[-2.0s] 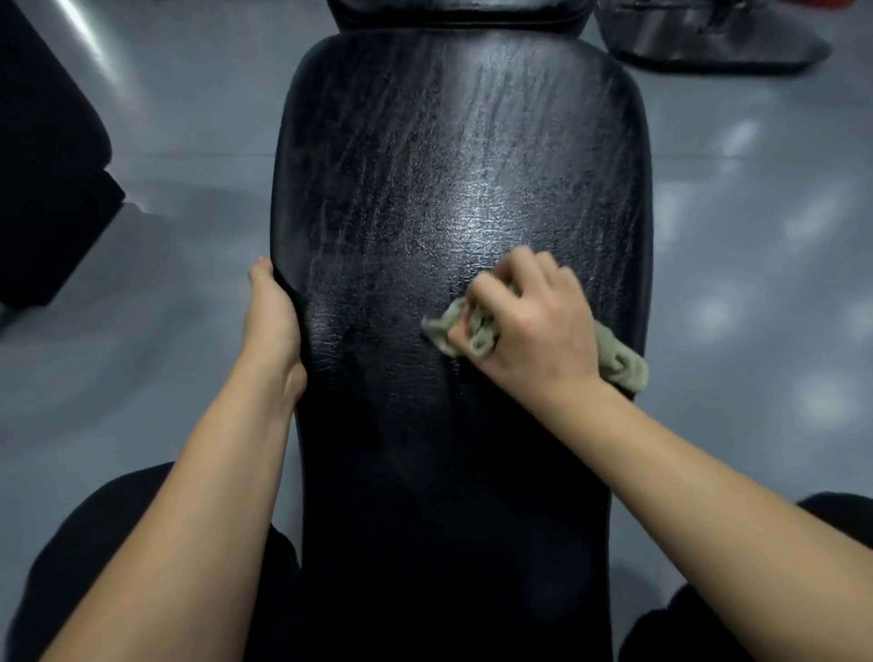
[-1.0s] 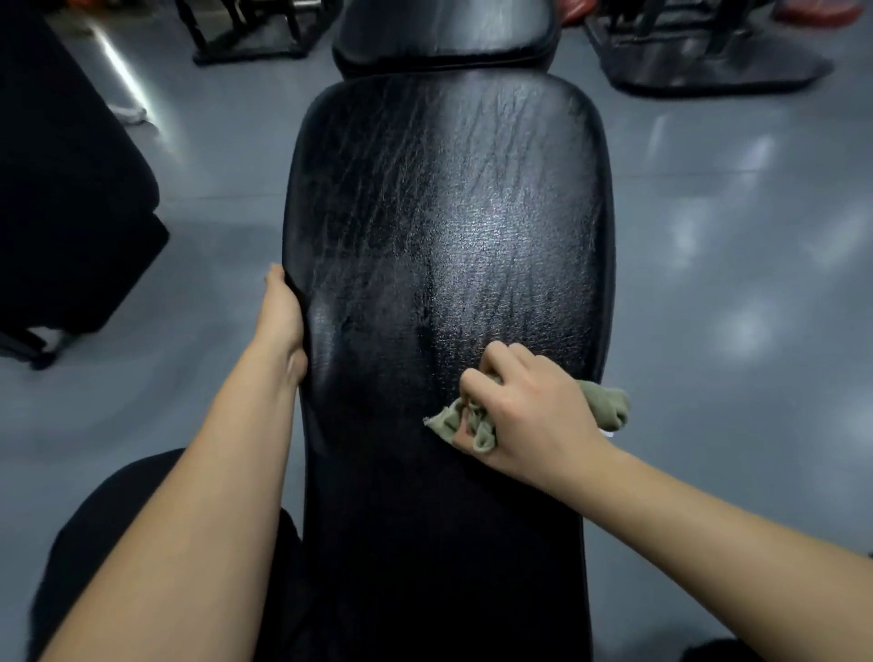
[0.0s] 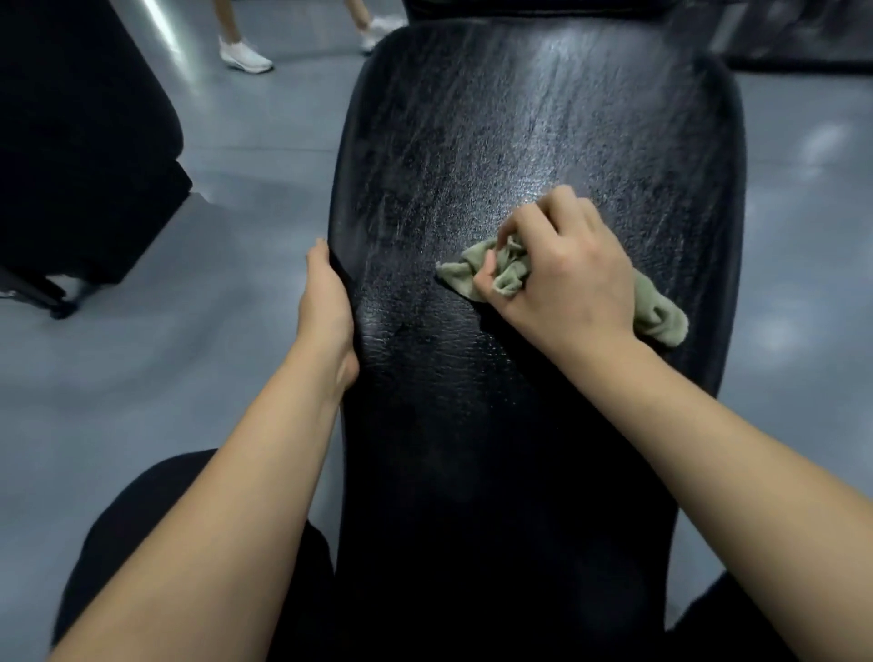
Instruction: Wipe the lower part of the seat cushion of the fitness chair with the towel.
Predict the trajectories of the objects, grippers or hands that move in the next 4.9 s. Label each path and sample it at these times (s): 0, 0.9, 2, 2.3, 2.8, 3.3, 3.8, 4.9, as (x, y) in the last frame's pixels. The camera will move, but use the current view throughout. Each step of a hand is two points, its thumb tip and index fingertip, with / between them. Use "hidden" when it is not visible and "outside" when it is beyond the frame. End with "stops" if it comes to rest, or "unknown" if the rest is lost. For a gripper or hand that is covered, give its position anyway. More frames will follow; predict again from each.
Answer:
light green towel: (552, 284) (547, 491) (549, 417) (604, 517) (649, 289) (542, 432) (571, 299) (484, 305)
left hand: (333, 240)/(383, 256) (330, 251)/(390, 272) (336, 257)/(382, 272) stops
right hand: (495, 251)/(519, 243) (457, 488)/(489, 474) (485, 397)/(513, 390) (554, 480)/(586, 466) (607, 246)/(646, 240) (463, 441)/(500, 402) (513, 265)/(551, 238) (416, 281)/(447, 251)

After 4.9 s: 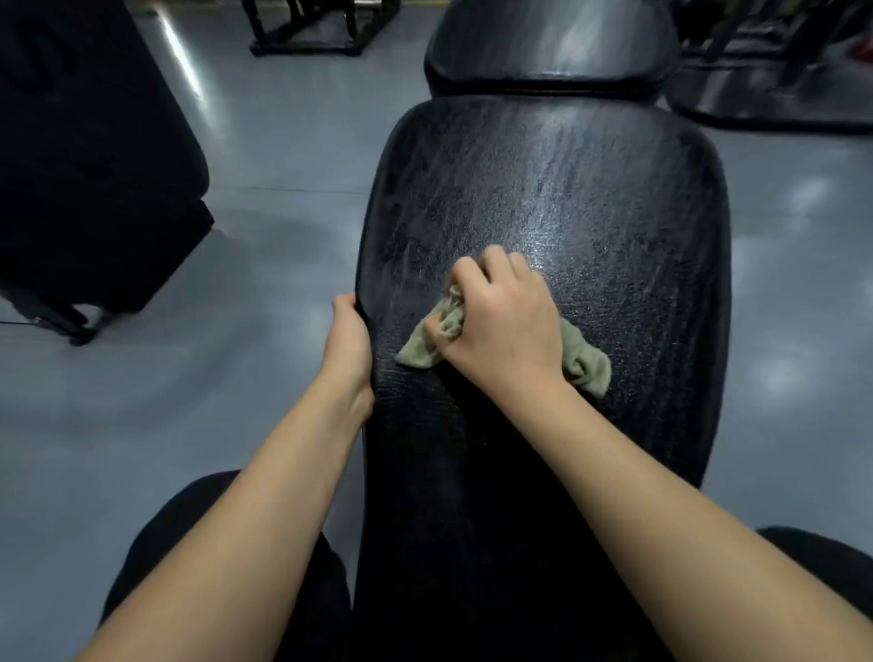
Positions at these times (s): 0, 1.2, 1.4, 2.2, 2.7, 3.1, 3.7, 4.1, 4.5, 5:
light green towel: (498, 341) (538, 349) (499, 348) (501, 319) (480, 331) (538, 271) (501, 333) (505, 305) (512, 314) (428, 346)
left hand: (368, 296)/(399, 300) (362, 298)/(396, 307) (363, 299)/(403, 304) (363, 294)/(395, 301) (366, 293)/(401, 306) (363, 291)/(400, 301) (359, 288)/(413, 309) (363, 281)/(399, 313) (368, 247)/(413, 286) (379, 258)/(389, 326)
right hand: (436, 318)/(465, 293) (488, 367)/(478, 290) (487, 359)/(447, 284) (474, 338)/(492, 301) (412, 342)/(431, 305) (501, 274)/(533, 262) (462, 337)/(486, 319) (471, 312)/(490, 271) (475, 319)/(490, 277) (358, 367)/(355, 341)

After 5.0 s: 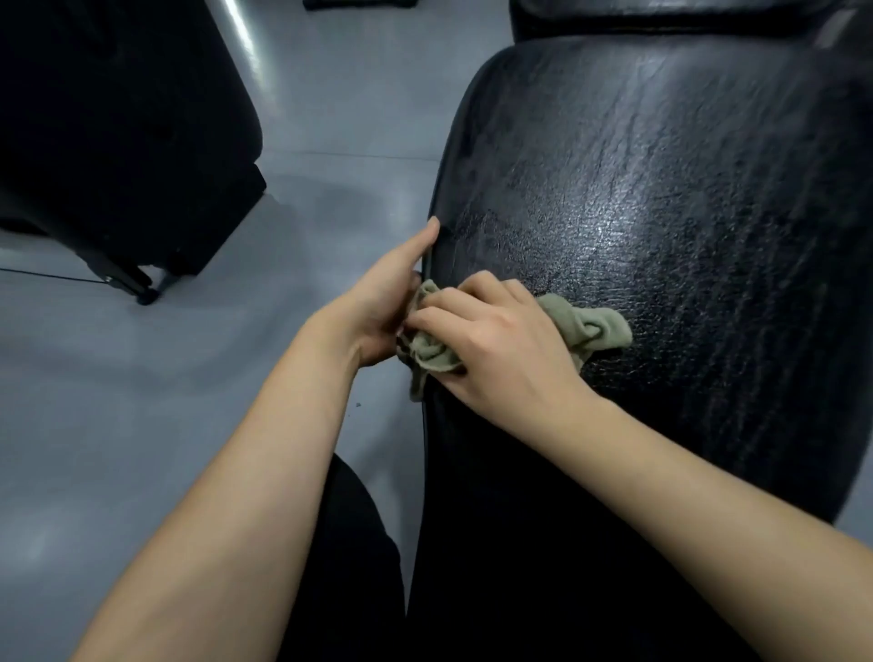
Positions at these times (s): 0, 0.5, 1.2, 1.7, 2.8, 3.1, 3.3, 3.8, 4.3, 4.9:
light green towel: (505, 338) (678, 376) (568, 413) (646, 412) (497, 432) (546, 475) (626, 476) (502, 437) (759, 526) (511, 457)
left hand: (453, 235)/(464, 315) (457, 236)/(484, 281) (453, 235)/(487, 284) (453, 236)/(492, 272) (454, 234)/(490, 266) (452, 233)/(485, 264) (461, 228)/(474, 260) (460, 225)/(478, 268) (457, 233)/(491, 260) (460, 235)/(493, 267)
right hand: (425, 358)/(422, 328) (599, 374)/(617, 354) (495, 451)/(508, 412) (556, 419)/(571, 390) (423, 470)/(432, 423) (481, 511)/(499, 460) (552, 487)/(581, 449) (435, 469)/(445, 431) (686, 509)/(719, 486) (434, 474)/(453, 434)

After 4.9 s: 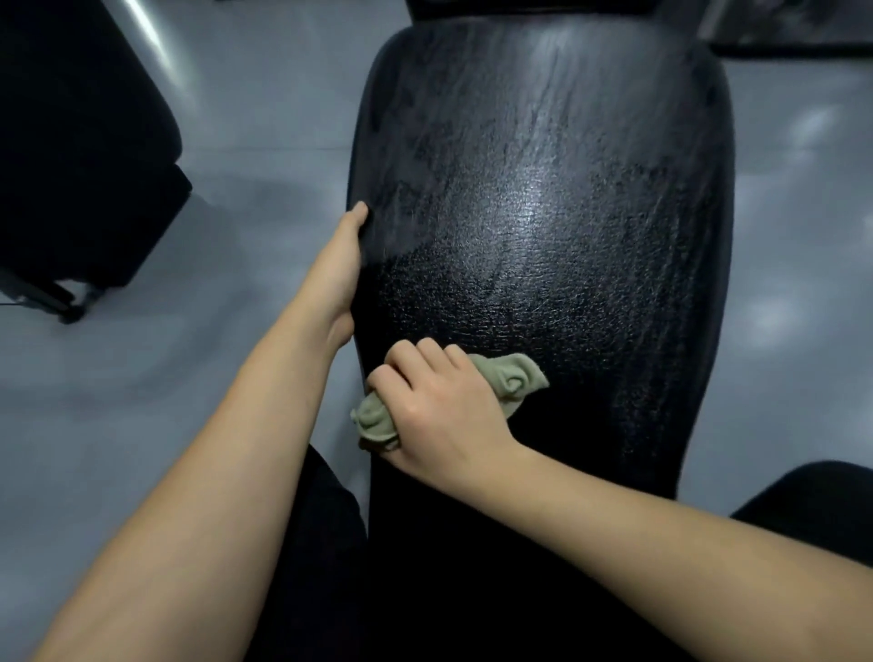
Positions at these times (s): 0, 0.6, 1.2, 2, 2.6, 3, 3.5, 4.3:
light green towel: (443, 399) (646, 351) (458, 334) (496, 258) (495, 271) (475, 266) (437, 246) (439, 248)
left hand: (375, 205)/(411, 234) (374, 200)/(393, 230) (365, 192)/(386, 243) (369, 193)/(390, 234) (340, 204)/(395, 231) (330, 189)/(368, 227) (338, 214)/(376, 248) (340, 212)/(372, 243)
right hand: (376, 424)/(389, 386) (602, 333)/(628, 325) (410, 339)/(417, 301) (462, 256)/(462, 214) (460, 294)/(444, 226) (460, 283)/(437, 230) (438, 250)/(417, 205) (405, 244)/(415, 207)

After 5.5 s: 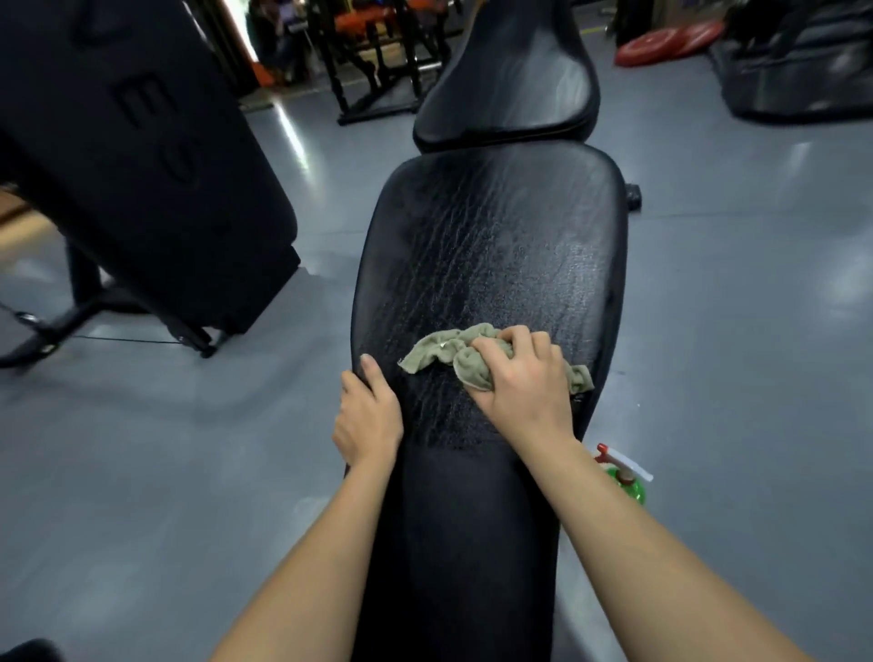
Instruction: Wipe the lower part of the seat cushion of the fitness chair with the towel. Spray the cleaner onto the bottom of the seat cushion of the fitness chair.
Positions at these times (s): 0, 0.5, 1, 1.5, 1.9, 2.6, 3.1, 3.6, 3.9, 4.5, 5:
light green towel: (491, 359) (490, 358) (477, 379) (430, 355) (390, 284) (430, 368) (505, 399) (504, 423) (535, 439) (558, 422) (561, 425)
green spray bottle: (623, 480) (623, 480) (623, 480) (623, 480) (623, 480) (623, 480) (623, 480) (623, 480) (623, 480) (617, 495) (626, 566)
left hand: (365, 360)/(364, 388) (364, 360)/(362, 386) (365, 362)/(359, 385) (366, 371)/(359, 387) (368, 370)/(360, 381) (364, 373)/(359, 387) (412, 398)/(413, 369) (429, 405)/(414, 371) (522, 483)/(544, 417) (561, 460)/(565, 416) (558, 461)/(559, 411)
right hand: (469, 369)/(487, 351) (471, 367)/(489, 342) (447, 394)/(476, 381) (402, 366)/(416, 338) (379, 299)/(369, 270) (412, 384)/(420, 365) (493, 415)/(516, 393) (493, 436)/(525, 384) (596, 417)/(594, 440) (619, 475)/(628, 461) (631, 545)/(647, 558)

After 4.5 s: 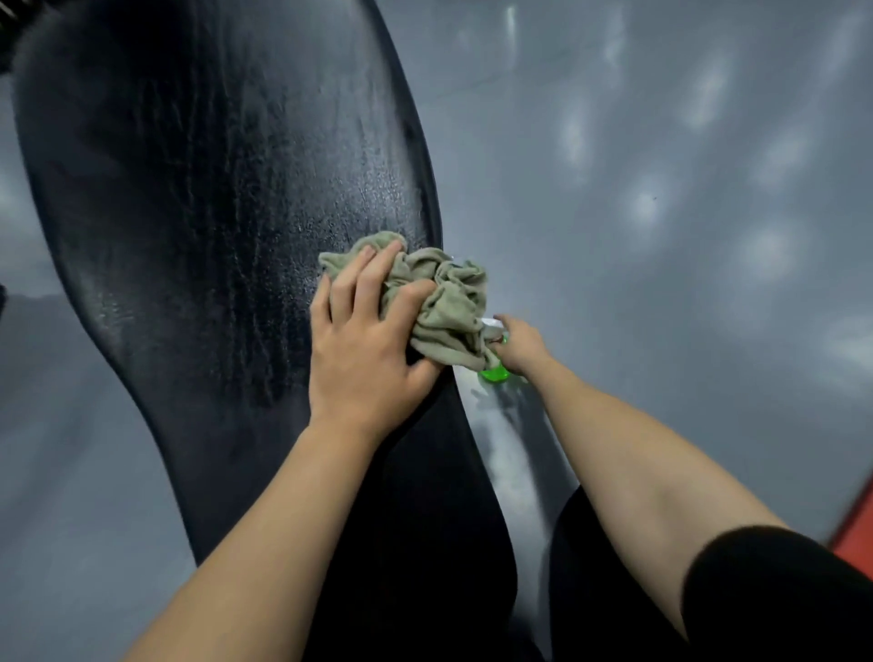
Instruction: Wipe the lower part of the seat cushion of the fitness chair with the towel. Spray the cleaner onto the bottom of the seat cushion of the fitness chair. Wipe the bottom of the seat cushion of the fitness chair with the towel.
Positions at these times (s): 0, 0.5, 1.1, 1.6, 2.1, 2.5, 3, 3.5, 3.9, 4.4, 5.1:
light green towel: (416, 298) (420, 299) (420, 300) (423, 301) (325, 286) (136, 383) (175, 398) (362, 348) (368, 342) (368, 339) (432, 633)
green spray bottle: (496, 358) (528, 410) (520, 413) (517, 439) (593, 456) (557, 661) (581, 525) (542, 461) (529, 441) (529, 484) (529, 484)
left hand: (436, 337)/(420, 287) (434, 338)/(412, 286) (436, 335)/(411, 284) (438, 338)/(411, 287) (292, 322)/(285, 304) (104, 428)/(87, 409) (149, 454)/(119, 385) (340, 391)/(323, 337) (353, 374)/(326, 331) (354, 365)/(335, 320) (132, 529)/(137, 519)
right hand: (492, 340)/(494, 325) (525, 391)/(540, 394) (503, 404)/(531, 369) (510, 400)/(510, 402) (533, 405)/(505, 376) (448, 628)/(459, 604) (518, 419)/(514, 414) (529, 416)/(528, 417) (535, 420)/(529, 413) (437, 344)/(464, 282) outside/(457, 652)

